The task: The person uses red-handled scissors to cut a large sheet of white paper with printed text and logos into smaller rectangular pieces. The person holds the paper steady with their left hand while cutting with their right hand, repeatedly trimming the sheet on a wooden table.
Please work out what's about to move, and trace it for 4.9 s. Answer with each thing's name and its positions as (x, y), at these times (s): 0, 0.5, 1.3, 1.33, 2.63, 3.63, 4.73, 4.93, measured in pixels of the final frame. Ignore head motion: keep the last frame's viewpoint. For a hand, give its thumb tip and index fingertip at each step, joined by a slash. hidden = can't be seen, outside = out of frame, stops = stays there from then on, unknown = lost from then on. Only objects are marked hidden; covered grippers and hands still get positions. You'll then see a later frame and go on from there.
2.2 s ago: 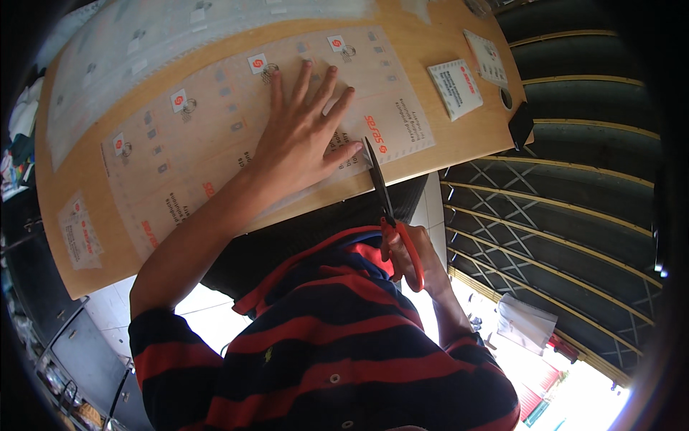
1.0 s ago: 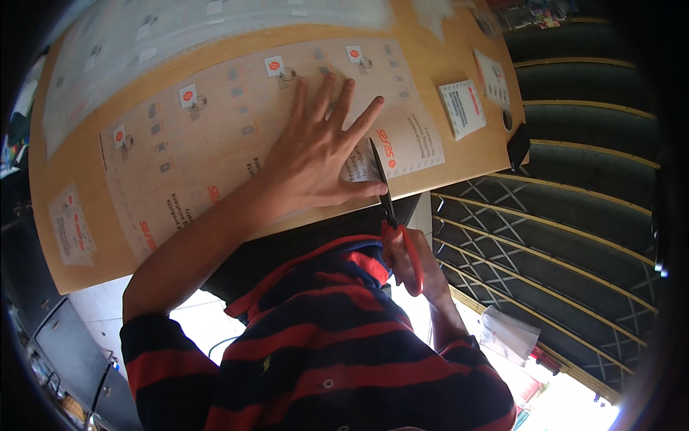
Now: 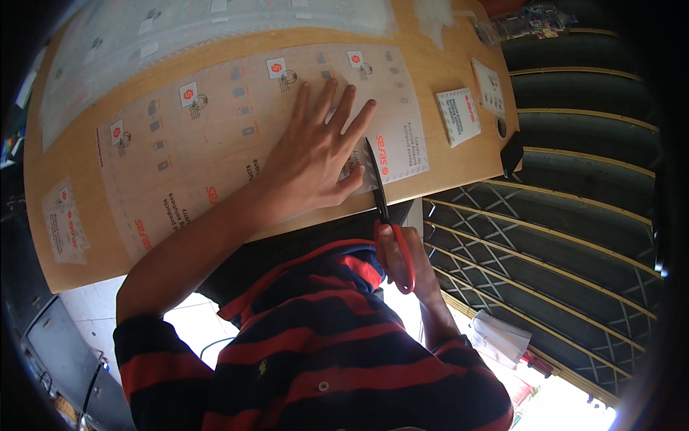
red-handled scissors: (384, 215) (387, 206) (385, 200) (386, 200) (385, 177) (386, 166) (380, 135) (382, 130)
right hand: (386, 223)/(388, 263) (396, 207)/(388, 252) (390, 197)/(390, 248) (391, 197)/(391, 248) (394, 166)/(394, 224) (402, 140)/(386, 201) (395, 102)/(385, 168) (394, 95)/(382, 160)

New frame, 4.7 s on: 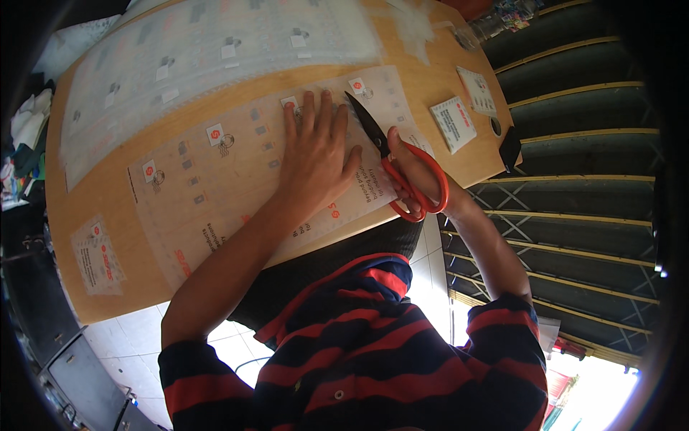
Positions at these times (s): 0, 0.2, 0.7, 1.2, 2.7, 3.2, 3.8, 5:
red-handled scissors: (386, 154) (388, 149) (384, 138) (384, 127) (394, 272) (392, 268) (391, 256) (387, 242)
cut paper piece with logo and text: hidden hidden hidden hidden (351, 199) (355, 199) (348, 157) (357, 170)
left hand: (354, 148)/(341, 106) (355, 147)/(341, 105) (355, 146)/(341, 104) (356, 148)/(344, 107) (282, 218)/(295, 220) (317, 188)/(309, 170) (336, 133)/(330, 133) (341, 146)/(330, 148)
right hand: (395, 123)/(395, 182) (393, 117)/(391, 176) (385, 104)/(389, 166) (386, 112)/(400, 170) (414, 285)/(392, 300) (405, 285)/(389, 293) (402, 281)/(386, 274) (400, 261)/(385, 271)

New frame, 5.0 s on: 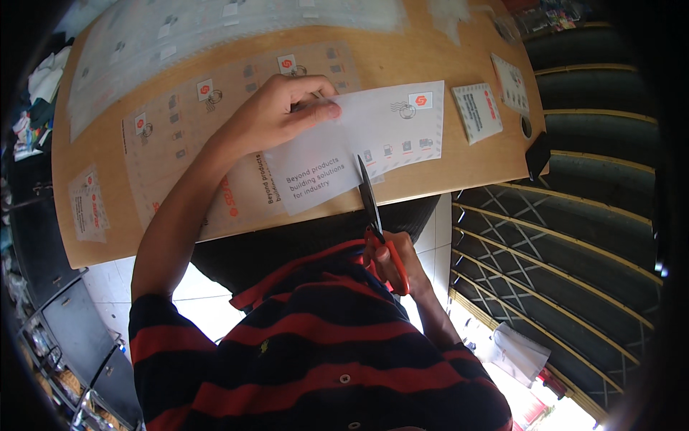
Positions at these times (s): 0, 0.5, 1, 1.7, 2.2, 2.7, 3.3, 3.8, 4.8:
red-handled scissors: (378, 227) (379, 228) (378, 228) (376, 223) (372, 220) (372, 220) (371, 217) (369, 214) (370, 211)
cut paper piece with logo and text: (353, 142) (351, 143) (350, 144) (353, 142) (353, 144) (357, 149) (356, 150) (351, 153) (341, 160)
left hand: (337, 112)/(326, 114) (337, 113)/(324, 114) (337, 111)/(326, 113) (333, 116)/(326, 120) (333, 118)/(325, 122) (341, 124)/(332, 124) (342, 130)/(331, 129) (345, 133)/(329, 132) (335, 136)/(322, 140)
right hand: (384, 253)/(372, 258) (383, 249)/(375, 258) (384, 249)/(374, 259) (375, 248)/(371, 254) (364, 242)/(370, 247) (374, 241)/(369, 251) (364, 240)/(367, 248) (373, 236)/(366, 248) (375, 233)/(369, 245)

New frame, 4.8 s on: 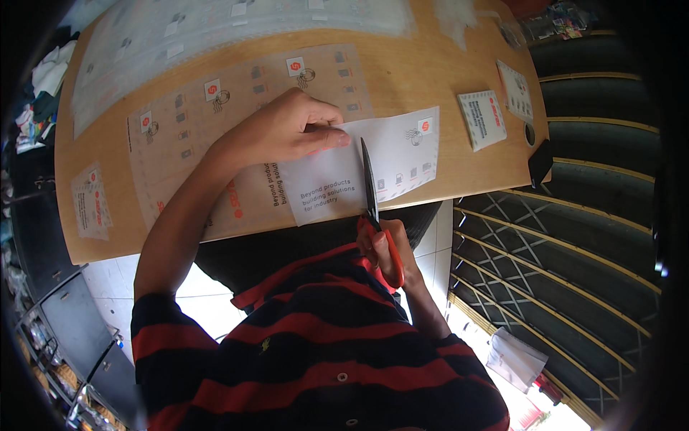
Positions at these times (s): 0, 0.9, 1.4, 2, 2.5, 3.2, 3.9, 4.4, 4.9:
red-handled scissors: (375, 217) (374, 214) (368, 214) (427, 238) (441, 229) (413, 234) (385, 284) (380, 269) (380, 261)
large printed translucent sheet: (248, 144) (248, 144) (248, 144) (248, 144) (248, 144) (248, 144) (281, 163) (287, 166) (286, 167)
cut paper piece with logo and text: (350, 167) (336, 180) (320, 183) (361, 183) (379, 168) (88, 184) (93, 197) stops
small paper piece with stamp print: hidden hidden (405, 162) (405, 162) (414, 167) (93, 175) hidden hidden hidden
left hand: (343, 142)/(329, 144) (348, 155)/(332, 156) (337, 159)/(320, 159) (382, 147)/(363, 145) (391, 208)/(411, 178) (90, 203)/(85, 182) (304, 227)/(324, 206) (326, 228)/(345, 213) (328, 232)/(348, 216)
right hand: (379, 238)/(372, 250) (368, 230)/(369, 253) (360, 228)/(366, 255) (412, 247)/(391, 258) (440, 242)/(405, 254) (419, 261)/(389, 255) (397, 303)/(376, 304) (386, 286)/(377, 294) (374, 275)/(374, 289)

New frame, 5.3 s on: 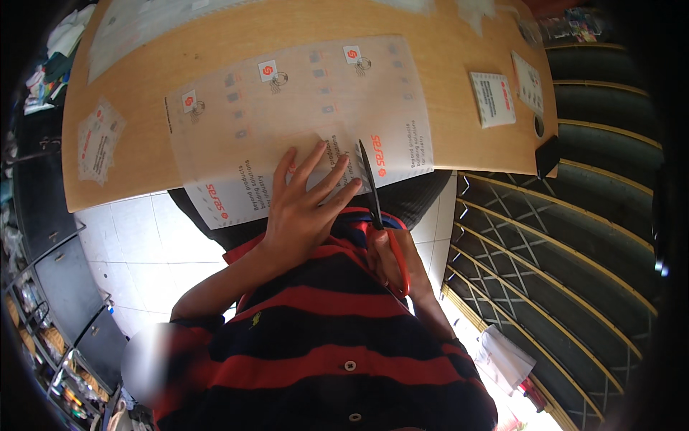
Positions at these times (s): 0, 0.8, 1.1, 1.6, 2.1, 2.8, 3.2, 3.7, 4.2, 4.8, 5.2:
red-handled scissors: (378, 220) (374, 200) (374, 189) (367, 165) (360, 159) (357, 139) (355, 109) (338, 81) (404, 127) (423, 225) (406, 231)
large printed translucent sheet: (299, 127) (301, 132) (306, 138) (305, 143) (295, 147) (289, 147) (289, 141) (247, 130) (222, 96) (230, 91) (230, 91)
cut paper piece with logo and text: hidden hidden hidden hidden hidden hidden hidden (382, 60) (382, 60) (405, 95) (385, 117)
left hand: (337, 198)/(357, 185) (341, 204)/(355, 189) (341, 212)/(356, 198) (333, 217)/(346, 202) (323, 222)/(343, 204) (322, 224)/(342, 206) (320, 221)/(341, 203) (303, 193)/(320, 177) (286, 139)/(285, 126) (364, 127)/(354, 113) (340, 166)/(353, 150)
right hand: (372, 230)/(374, 257) (375, 199)/(375, 247) (376, 185)/(377, 240) (378, 154)/(364, 200) (373, 141)/(369, 199) (370, 115)/(374, 182) (364, 78)/(371, 156) (341, 41)/(352, 114) (427, 120)/(399, 174) (441, 243)/(398, 250) (425, 248)/(388, 258)

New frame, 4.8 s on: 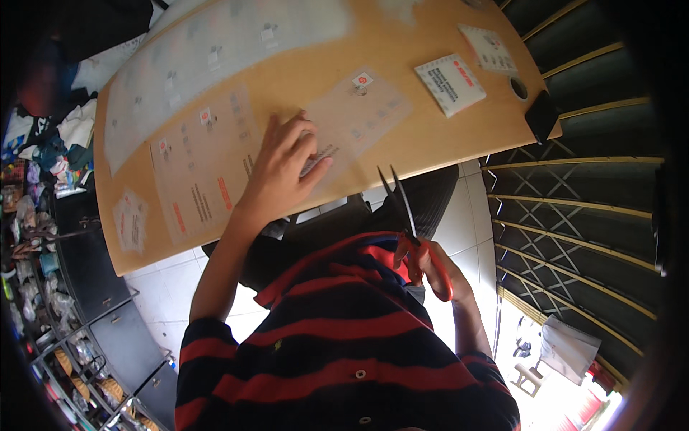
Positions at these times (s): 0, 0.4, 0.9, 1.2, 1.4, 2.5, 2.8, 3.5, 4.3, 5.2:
red-handled scissors: (413, 234) (399, 244) (381, 236) (378, 233) (378, 235) (369, 216) (368, 212) (360, 202) (422, 204) (381, 210)
cut paper piece with logo and text: (350, 121) (341, 146) (338, 153) (336, 156) (335, 155) (321, 172) (319, 176) (311, 181) (334, 142) (128, 219)
small paper piece with stamp print: hidden hidden hidden hidden hidden hidden hidden (374, 152) (387, 145) (134, 200)
left hand: (330, 161)/(317, 152) (322, 200)/(327, 183) (328, 204)/(335, 192) (330, 205)/(335, 195) (328, 204)/(335, 195) (330, 210)/(337, 207) (331, 213)/(340, 208) (329, 215)/(339, 211) (376, 184)/(381, 162) (140, 227)/(136, 219)
right hand: (428, 248)/(401, 264) (411, 256)/(394, 274) (380, 241)/(380, 268) (376, 237)/(382, 270) (375, 238)/(382, 273) (367, 218)/(378, 258) (365, 213)/(378, 258) (359, 197)/(378, 247) (435, 212)/(417, 249) (400, 219)/(386, 249)

